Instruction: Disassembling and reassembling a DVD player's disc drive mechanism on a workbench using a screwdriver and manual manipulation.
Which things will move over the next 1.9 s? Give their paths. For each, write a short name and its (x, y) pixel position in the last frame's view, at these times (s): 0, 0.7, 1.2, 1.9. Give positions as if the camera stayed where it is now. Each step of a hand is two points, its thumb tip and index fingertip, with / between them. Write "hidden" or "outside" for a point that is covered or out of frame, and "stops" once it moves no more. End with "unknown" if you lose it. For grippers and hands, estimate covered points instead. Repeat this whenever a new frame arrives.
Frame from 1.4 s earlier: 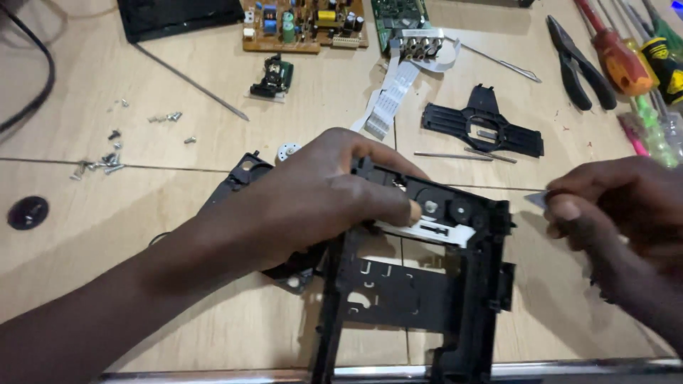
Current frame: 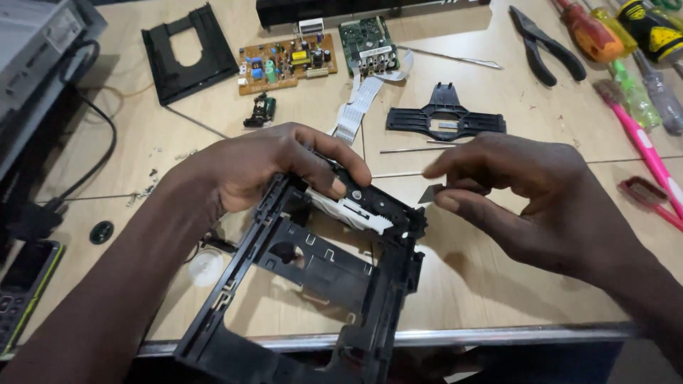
small gray metal blade: (430, 194) (412, 212) (408, 212) (431, 190)
right hand: (438, 198)/(431, 177) (416, 220)/(407, 206) (413, 216)/(407, 207) (431, 199)/(437, 182)

